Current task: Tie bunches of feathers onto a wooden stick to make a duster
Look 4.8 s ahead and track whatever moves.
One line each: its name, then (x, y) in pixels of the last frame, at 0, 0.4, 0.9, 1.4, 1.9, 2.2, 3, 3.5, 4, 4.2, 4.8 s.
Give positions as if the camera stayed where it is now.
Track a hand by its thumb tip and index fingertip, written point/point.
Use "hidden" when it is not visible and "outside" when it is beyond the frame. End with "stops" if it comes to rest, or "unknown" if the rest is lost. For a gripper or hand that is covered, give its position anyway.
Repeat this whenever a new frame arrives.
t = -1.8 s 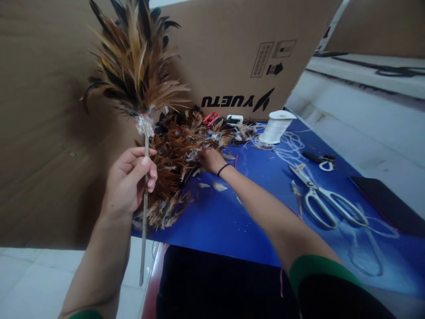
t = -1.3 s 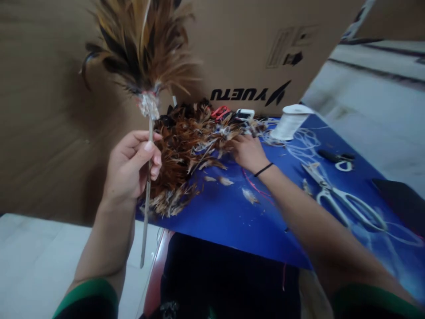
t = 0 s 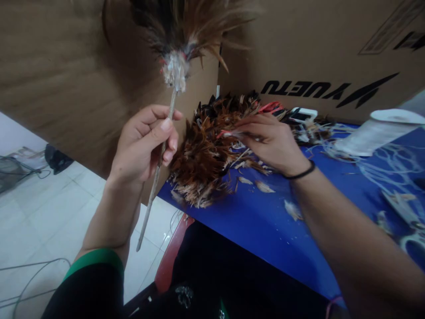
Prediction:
feather duster on wooden stick: (177, 58) (202, 46) (196, 37) (202, 42) (238, 51) (310, 53) (313, 119) (326, 143) (318, 136) (316, 136) (318, 144)
small brown feather bunch: hidden hidden hidden hidden hidden (267, 163) outside outside (346, 148) (346, 150) (325, 163)
left hand: (173, 117)/(179, 117) (190, 124)/(196, 119) (179, 131)/(185, 124) (186, 130)/(193, 125) (214, 128)/(220, 124) (272, 136)/(269, 131) (309, 156)/(295, 152) (317, 158)/(309, 161) (304, 168)/(295, 163) (304, 163)/(297, 164) (312, 173)/(302, 167)
right hand: (240, 132)/(229, 133) (250, 164)/(242, 157) (193, 155)/(189, 156) (217, 139)/(218, 139) (265, 143)/(259, 142) (271, 167)/(263, 165) outside outside (364, 148)/(349, 145) (364, 151)/(346, 149) (338, 162)/(319, 166)

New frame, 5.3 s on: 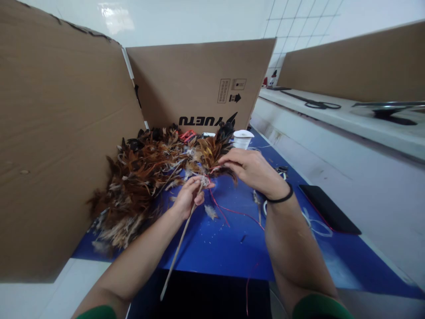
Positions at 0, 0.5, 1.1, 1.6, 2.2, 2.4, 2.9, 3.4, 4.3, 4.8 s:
feather duster on wooden stick: (207, 165) (206, 163) (207, 161) (209, 157) (213, 155) (213, 155) (214, 156) (201, 158) stops
small brown feather bunch: (218, 169) (214, 167) (209, 173) (206, 171) (206, 170) (206, 171) (203, 171) hidden hidden hidden
left hand: (203, 181)/(202, 179) (205, 183)/(206, 179) (204, 181)/(204, 176) (206, 183)/(204, 176) (203, 180)/(204, 176) (202, 178)/(204, 177) (206, 182)/(205, 177) (194, 178)/(194, 176) (197, 177)/(202, 178) (196, 176)/(203, 178)
right hand: (225, 163)/(217, 166) (222, 161)/(213, 161) (213, 173)/(207, 177) (209, 172)/(204, 175) (208, 172)/(202, 173) (208, 170)/(202, 173) (204, 176)/(199, 176) (219, 147)/(229, 129) (209, 158)/(223, 128) (209, 158)/(221, 132)

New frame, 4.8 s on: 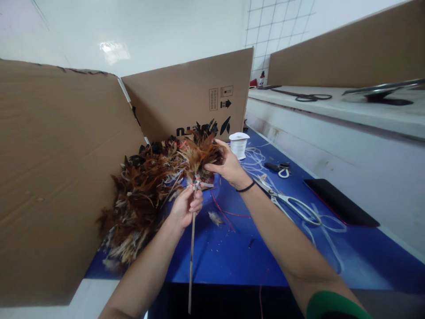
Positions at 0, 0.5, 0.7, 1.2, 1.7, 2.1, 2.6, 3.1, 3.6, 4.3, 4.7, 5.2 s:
feather duster on wooden stick: (197, 167) (170, 160) (166, 159) (169, 160) (176, 164) (180, 164) (186, 166) (196, 166) (195, 167) (189, 167) (184, 166) (180, 165)
small brown feather bunch: hidden hidden hidden (200, 185) (204, 174) (217, 164) (200, 170) (197, 179) (198, 176) hidden hidden hidden
left hand: (195, 184)/(201, 186) (169, 177)/(177, 175) (165, 176)/(173, 173) (169, 175)/(177, 175) (174, 177)/(181, 176) (178, 179)/(185, 179) (186, 180)/(192, 184) (193, 183)/(197, 188) (194, 184)/(195, 190) (189, 183)/(187, 188) (181, 181)/(179, 186) (178, 180)/(177, 184)
right hand: (204, 166)/(213, 140) (215, 156)/(218, 149) (204, 176)/(202, 174) (201, 191)/(201, 191) (209, 177)/(202, 172) (218, 160)/(217, 157) (206, 168)/(202, 167) (202, 177)/(196, 180) (202, 176)/(199, 180) (220, 154)/(216, 148) (215, 173)/(211, 174) (201, 189)/(199, 191)

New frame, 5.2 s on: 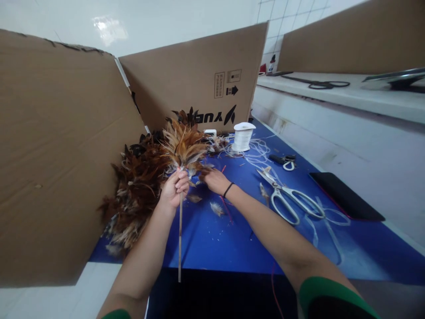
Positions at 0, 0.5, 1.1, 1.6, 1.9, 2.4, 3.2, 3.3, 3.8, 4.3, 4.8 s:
feather duster on wooden stick: (182, 155) (185, 156) (210, 153) (211, 154) (211, 154) (212, 154) (179, 152) (178, 153) (178, 153) (180, 154) (186, 155)
left hand: (180, 170)/(178, 175) (186, 170)/(185, 174) (211, 181)/(209, 192) (213, 183)/(210, 193) (213, 183)/(210, 195) (212, 182)/(208, 194) (176, 167)/(174, 172) (174, 168)/(173, 171) (175, 169)/(173, 172) (177, 170)/(175, 173) (182, 172)/(181, 174)
right hand: (203, 180)/(201, 181) (211, 176)/(206, 177) (204, 171)/(200, 175) (205, 179)/(206, 182) (203, 182)/(207, 184) (202, 181)/(205, 182) (206, 169)/(199, 169) (200, 173)/(194, 173) (191, 169)/(190, 170) (195, 168)/(189, 169) (192, 166)/(188, 168)

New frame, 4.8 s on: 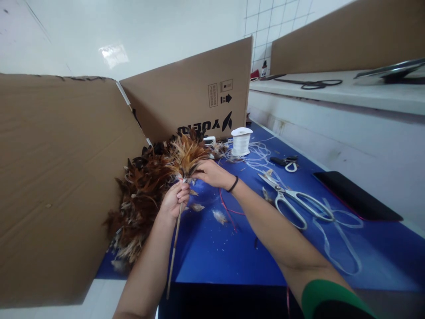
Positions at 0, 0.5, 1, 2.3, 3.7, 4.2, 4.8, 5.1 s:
feather duster on wooden stick: (185, 165) (186, 165) (186, 165) (171, 163) (190, 164) (208, 165) (209, 163) (210, 161)
small brown feather bunch: hidden hidden hidden (198, 176) (220, 152) (212, 163) (209, 177) (209, 177)
left hand: (183, 182)/(181, 184) (186, 183)/(186, 185) (186, 183)/(187, 183) (174, 179)/(174, 177) (190, 176)/(192, 186) (195, 184)/(200, 186) (197, 186)/(200, 188) (196, 187)/(199, 188)
right hand: (191, 176)/(187, 177) (194, 174)/(191, 175) (197, 169)/(191, 167) (199, 183)/(196, 182) (225, 151)/(223, 152) (221, 159)/(216, 163) (212, 174)/(211, 177) (210, 175)/(210, 178)

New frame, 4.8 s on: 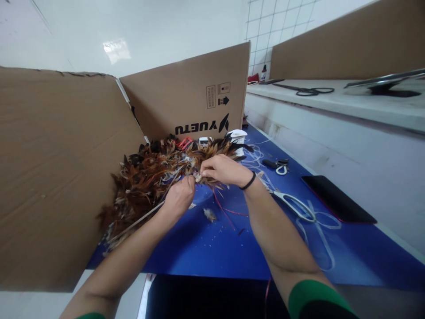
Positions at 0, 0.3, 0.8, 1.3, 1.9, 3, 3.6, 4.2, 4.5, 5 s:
feather duster on wooden stick: (202, 162) (203, 160) (204, 159) (197, 160) (188, 153) (190, 156) (187, 155) (188, 156) (191, 155) (192, 153)
left hand: (189, 184)/(192, 186) (188, 185)/(191, 186) (191, 186)/(193, 188) (187, 179)/(189, 186) (182, 169)/(183, 183) (190, 180)/(185, 180) (187, 177)/(185, 186) (186, 176)/(183, 189) (191, 177)/(187, 181) (182, 169)/(189, 182)
right hand: (203, 173)/(203, 176) (201, 174)/(201, 177) (199, 173)/(200, 174) (211, 147)/(212, 146) (190, 183)/(183, 183) (184, 172)/(170, 173) (177, 172)/(173, 173) (171, 173)/(170, 172) (177, 165)/(171, 171) (178, 164)/(168, 166)

